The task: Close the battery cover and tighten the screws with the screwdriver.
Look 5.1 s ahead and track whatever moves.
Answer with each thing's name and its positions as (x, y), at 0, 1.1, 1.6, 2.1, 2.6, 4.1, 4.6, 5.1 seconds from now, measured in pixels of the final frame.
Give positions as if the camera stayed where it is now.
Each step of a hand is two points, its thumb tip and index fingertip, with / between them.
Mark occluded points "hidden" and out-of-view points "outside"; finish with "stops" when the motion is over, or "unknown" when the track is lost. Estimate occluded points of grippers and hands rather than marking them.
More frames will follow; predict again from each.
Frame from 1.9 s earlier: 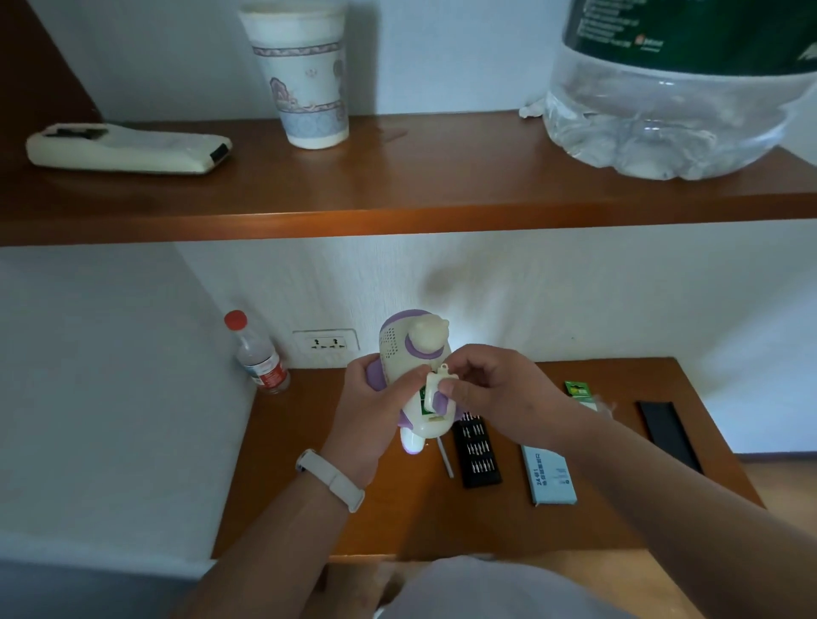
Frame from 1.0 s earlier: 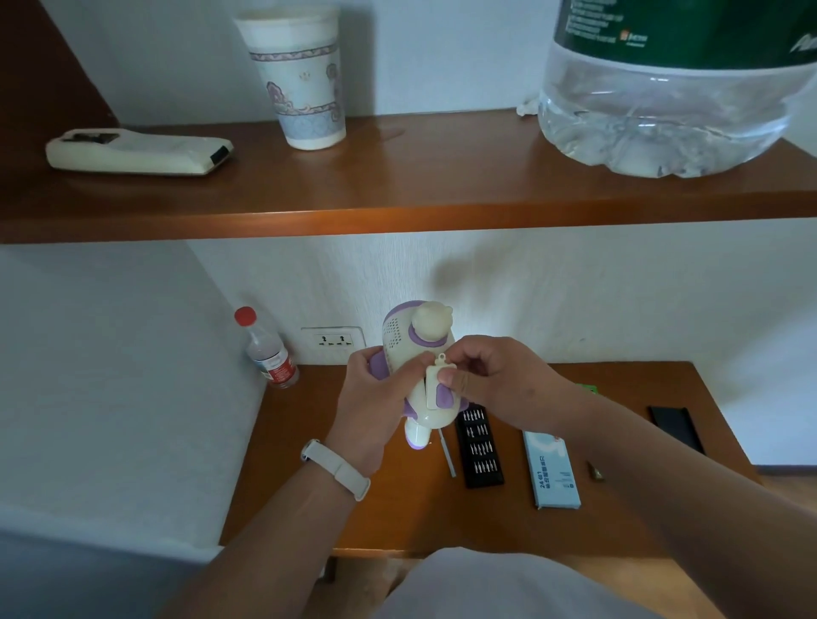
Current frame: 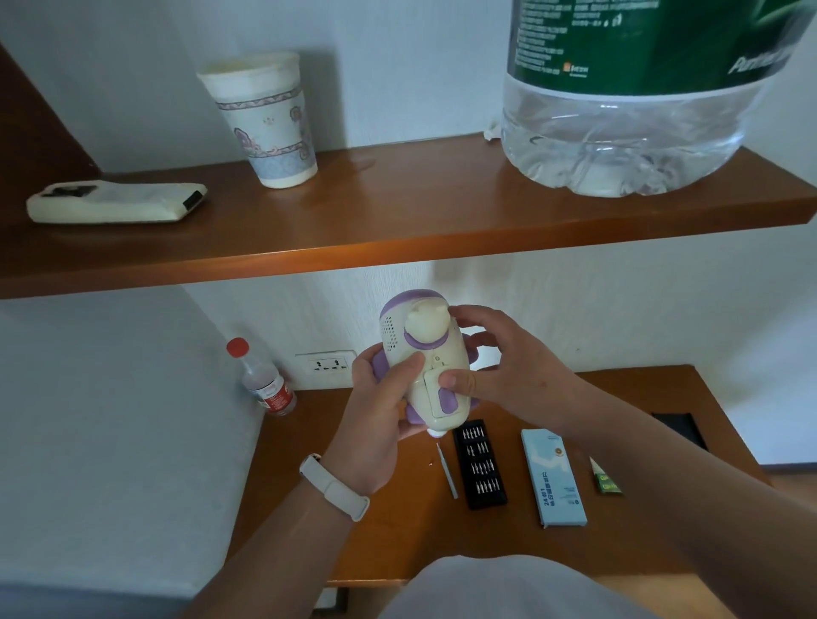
white and purple toy: (424, 359) (430, 347) (411, 355) (406, 364) (399, 375) (342, 464) stops
white battery cover with purple fin: (443, 391) (452, 387) (433, 395) (426, 401) (419, 414) (345, 492) stops
left hand: (424, 359)/(406, 342) (433, 366)/(406, 328) (412, 375)/(389, 338) (405, 379)/(382, 345) (409, 392)/(378, 357) (335, 484)/(327, 454) (334, 480)/(324, 460) (327, 473)/(304, 451)
right hand: (438, 374)/(443, 304) (448, 371)/(442, 304) (428, 378)/(423, 310) (420, 386)/(415, 323) (411, 395)/(405, 335) (346, 472)/(353, 453) (442, 479)/(450, 475) (431, 484)/(438, 482)

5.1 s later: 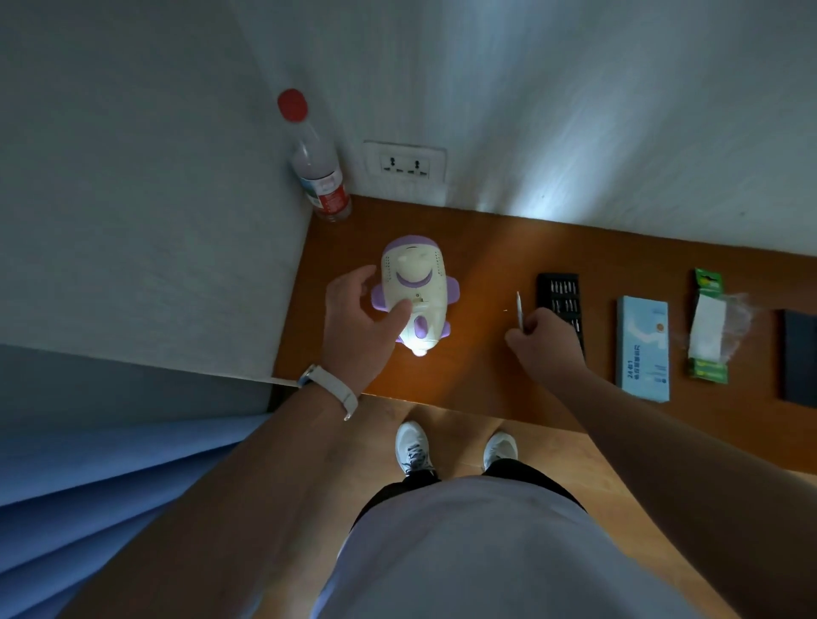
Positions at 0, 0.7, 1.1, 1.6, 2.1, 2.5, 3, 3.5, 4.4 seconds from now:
silver screwdriver: (521, 319) (620, 319) (655, 341) (668, 354) (687, 353) (710, 344) (760, 327) (805, 329) (757, 343)
tiny screw: (506, 310) (506, 310) (506, 310) hidden hidden hidden (709, 281) (777, 279) (671, 302)
small metal screwdriver bit: (518, 295) (608, 288) (641, 311) (653, 324) (671, 320) (684, 307) (703, 286) (725, 285) (662, 308)
left hand: (407, 300)/(379, 269) (514, 314)/(511, 308) (501, 309)/(497, 303) (501, 303)/(499, 307) (551, 312)/(555, 318) (632, 310)/(640, 309) (681, 289)/(709, 283) (757, 295)/(782, 276) (652, 309)/(683, 283)
right hand: (510, 332)/(518, 332) (612, 338)/(621, 342) (652, 363)/(660, 365) (663, 374)/(672, 376) (678, 371)/(687, 372) (706, 365)/(706, 363) (753, 349)/(764, 347) (781, 355)/(816, 363) (733, 348)/(742, 369)

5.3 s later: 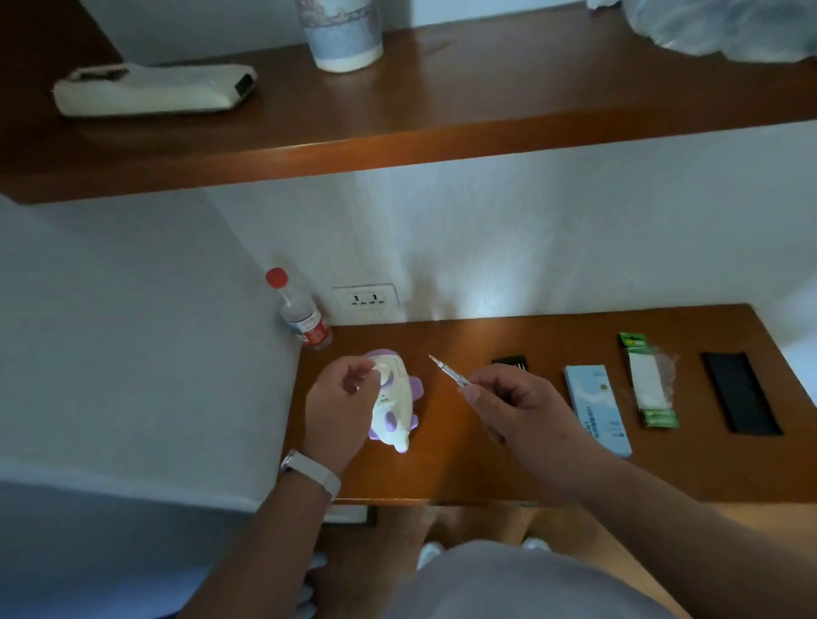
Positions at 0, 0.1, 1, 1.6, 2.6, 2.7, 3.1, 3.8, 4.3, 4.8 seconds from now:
white and purple toy: (392, 398) (392, 398) (381, 395) (376, 388) (369, 330) (364, 329) (315, 351) (311, 359) (319, 368) (355, 368)
white battery cover with purple fin: (389, 416) (389, 416) (387, 416) (386, 408) (415, 376) (417, 380) (406, 434) (419, 476) (420, 490) (456, 486)
silver screwdriver: (458, 378) (440, 378) (396, 371) (410, 371) (502, 339) (512, 337) (528, 366) (537, 381) (523, 386) (545, 386)
tiny screw: (430, 356) (412, 356) (380, 353) (395, 352) (428, 321) (430, 324) (413, 355) (412, 371) (418, 376) (444, 378)
small metal screwdriver bit: (434, 360) (416, 359) (382, 356) (397, 355) (436, 324) (439, 326) (425, 358) (423, 372) (427, 378) (452, 379)
left hand: (376, 371)/(374, 362) (356, 376)/(352, 368) (379, 390)/(374, 379) (379, 385)/(381, 366) (363, 320)/(339, 291) (358, 320)/(327, 287) (327, 337)/(259, 286) (340, 349)/(237, 272) (362, 358)/(242, 270) (403, 359)/(273, 266)
right hand: (466, 388)/(459, 402) (448, 384)/(439, 400) (405, 381)/(392, 394) (416, 381)/(405, 391) (497, 343)/(492, 355) (508, 346)/(498, 356) (524, 393)/(499, 383) (522, 406)/(512, 424) (510, 408)/(506, 422) (531, 409)/(540, 404)

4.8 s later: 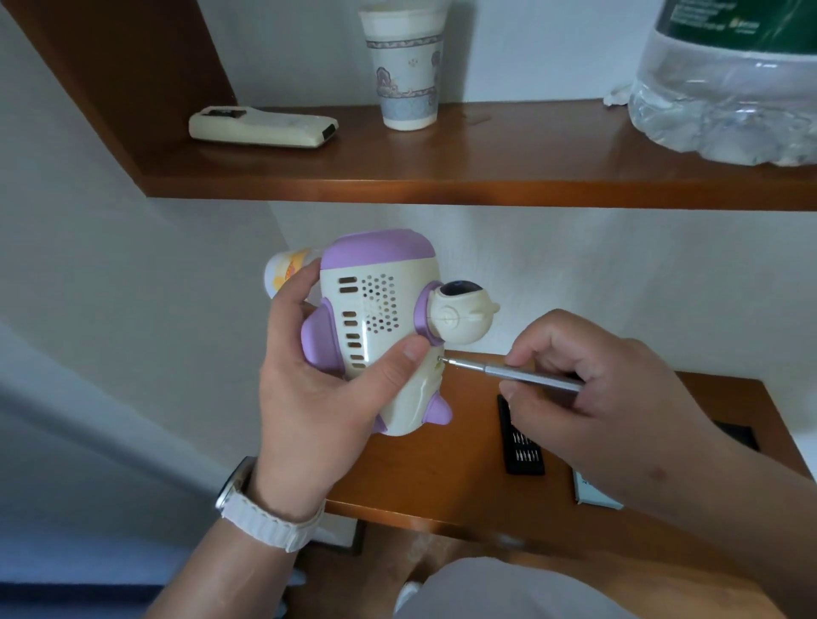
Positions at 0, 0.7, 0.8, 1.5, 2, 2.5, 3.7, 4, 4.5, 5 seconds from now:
white and purple toy: (380, 328) (389, 319) (388, 320) (402, 319) (402, 320) (397, 316) (413, 300) (420, 294) (439, 285) (457, 290)
white battery cover with purple fin: (434, 393) (442, 385) (441, 385) (453, 382) (453, 383) (448, 379) (464, 361) (469, 354) (487, 346) (503, 350)
silver screwdriver: (517, 375) (533, 353) (532, 353) (537, 348) (535, 348) (530, 341) (544, 327) (549, 323) (569, 316) (588, 320)
tiny screw: (442, 360) (453, 350) (452, 348) (463, 347) (460, 347) (455, 343) (471, 325) (477, 319) (498, 310) (515, 314)
small metal screwdriver bit: (448, 361) (459, 350) (458, 349) (470, 348) (466, 347) (462, 343) (477, 325) (483, 319) (504, 311) (521, 315)
left hand: (414, 338)/(332, 260) (427, 330)/(343, 251) (422, 327)/(340, 251) (435, 320)/(352, 252) (433, 320)/(351, 255) (426, 313)/(347, 251) (441, 296)/(367, 239) (448, 290)/(374, 234) (467, 283)/(395, 226) (486, 289)/(412, 230)
right hand: (504, 391)/(511, 388) (511, 369)/(517, 352) (510, 371)/(522, 355) (511, 355)/(534, 359) (518, 362)/(528, 355) (511, 353)/(508, 335) (523, 336)/(537, 335) (522, 331)/(535, 319) (549, 316)/(544, 322) (565, 323)/(567, 329)

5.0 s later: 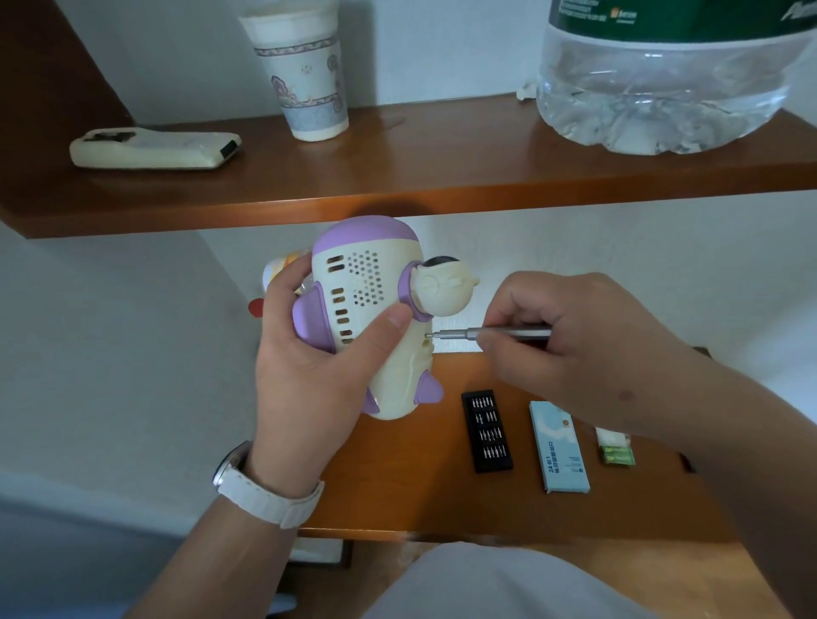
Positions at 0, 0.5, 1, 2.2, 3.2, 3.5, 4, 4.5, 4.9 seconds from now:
white and purple toy: (370, 313) (374, 315) (382, 316) (385, 321) (355, 340) (351, 344) (350, 358) (330, 362) (337, 384)
white battery cover with purple fin: (425, 371) (429, 373) (434, 375) (431, 375) (402, 389) (397, 393) (394, 405) (373, 400) (361, 416)
silver screwdriver: (502, 333) (506, 337) (511, 338) (500, 338) (462, 355) (452, 355) (440, 367) (414, 364) (400, 373)
small metal screwdriver bit: (435, 334) (441, 337) (445, 338) (441, 339) (406, 356) (398, 357) (392, 372) (370, 370) (379, 364)
left hand: (395, 311)/(319, 251) (399, 312)/(323, 252) (407, 313)/(330, 252) (405, 315)/(337, 265) (372, 332)/(316, 284) (367, 333)/(314, 290) (361, 352)/(316, 308) (335, 353)/(299, 321) (328, 366)/(326, 355)
right hand: (478, 339)/(484, 345) (487, 345)/(493, 346) (495, 352)/(495, 343) (478, 346)/(481, 340) (443, 364)/(442, 348) (432, 360)/(439, 363) (427, 375)/(429, 371) (397, 368)/(404, 375) (406, 378)/(407, 396)

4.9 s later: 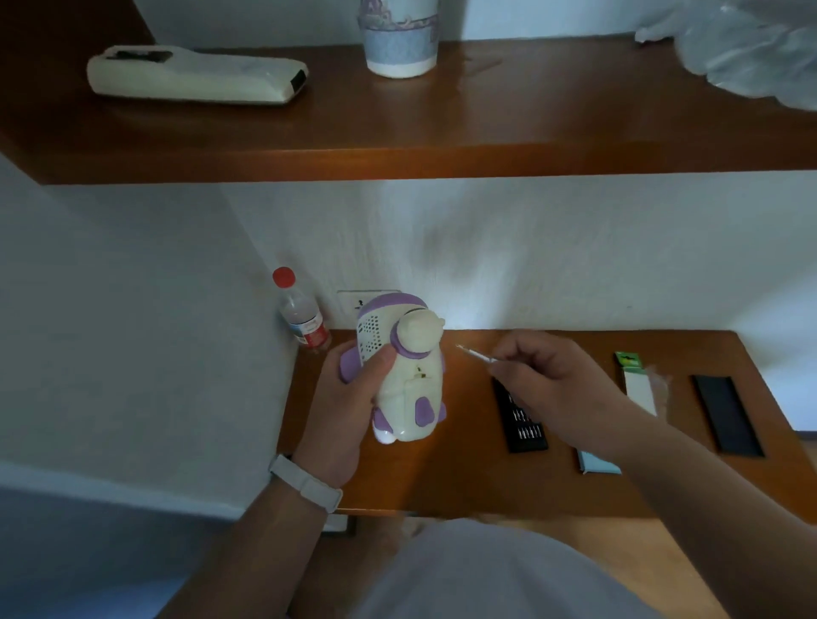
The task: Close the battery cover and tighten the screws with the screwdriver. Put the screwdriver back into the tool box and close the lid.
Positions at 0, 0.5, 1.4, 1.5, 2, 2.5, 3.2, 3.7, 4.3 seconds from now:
white and purple toy: (400, 366) (390, 400) (379, 406) stops
white battery cover with purple fin: (421, 401) (405, 427) (392, 430) (392, 431) (384, 429) stops
silver screwdriver: (485, 359) (454, 405) (438, 439) (437, 440) (429, 419) (493, 403) (589, 418) (578, 420) (509, 411)
small metal screwdriver bit: (461, 347) (441, 391) (426, 425) (425, 425) (419, 404) (478, 374) (593, 377) (579, 404) (546, 394)
left hand: (400, 349)/(380, 334) (383, 383)/(380, 379) (364, 397)/(364, 392) (362, 395)/(361, 391) (372, 409)/(371, 401) (481, 390)/(497, 385) (591, 389)/(600, 394) (575, 424)/(589, 420) (509, 404)/(510, 404)
right hand: (491, 363)/(497, 384) (463, 413)/(454, 430) (444, 450)/(438, 467) (442, 449)/(438, 466) (436, 428)/(430, 448) (490, 400)/(484, 422) (596, 380)/(580, 390) (578, 400)/(579, 405) (551, 392)/(548, 393)

